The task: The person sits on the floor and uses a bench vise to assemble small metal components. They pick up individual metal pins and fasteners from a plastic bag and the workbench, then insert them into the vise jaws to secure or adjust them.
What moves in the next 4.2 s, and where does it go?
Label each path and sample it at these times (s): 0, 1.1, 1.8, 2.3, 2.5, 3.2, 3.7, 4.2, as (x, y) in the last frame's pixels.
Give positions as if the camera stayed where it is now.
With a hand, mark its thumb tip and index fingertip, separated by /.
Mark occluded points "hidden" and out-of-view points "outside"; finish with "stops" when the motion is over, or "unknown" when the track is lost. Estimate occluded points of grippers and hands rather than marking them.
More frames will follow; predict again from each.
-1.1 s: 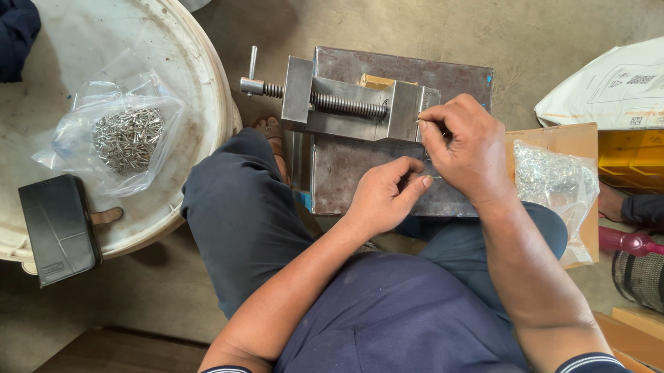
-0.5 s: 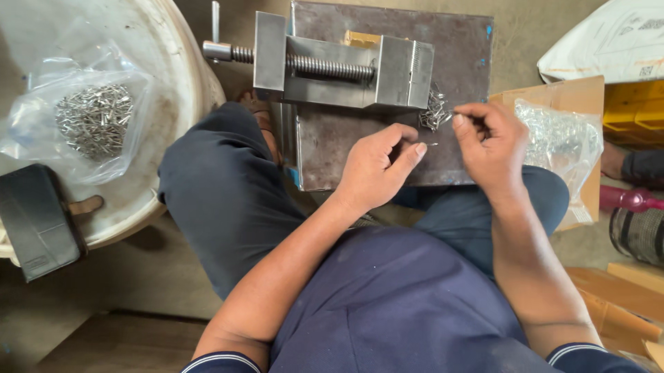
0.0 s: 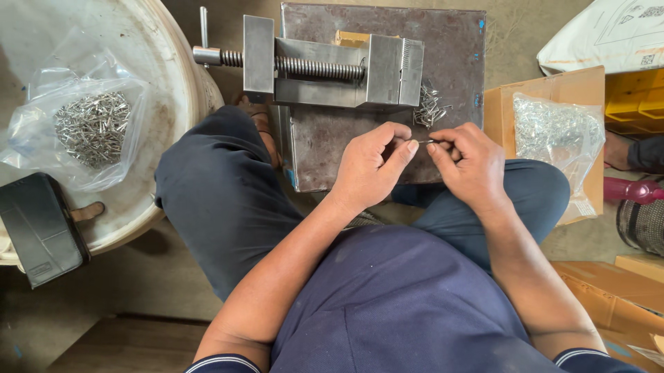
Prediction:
small thin metal pin: (425, 142) (417, 144) (405, 80) (417, 76) (453, 78) hidden hidden hidden
right hand: (432, 146)/(435, 138) (418, 149)/(423, 145) (414, 78)/(419, 74) (430, 81)/(425, 71) (452, 85)/(454, 75) (412, 134)/(415, 121) (419, 141)/(421, 119) (421, 137)/(431, 119)

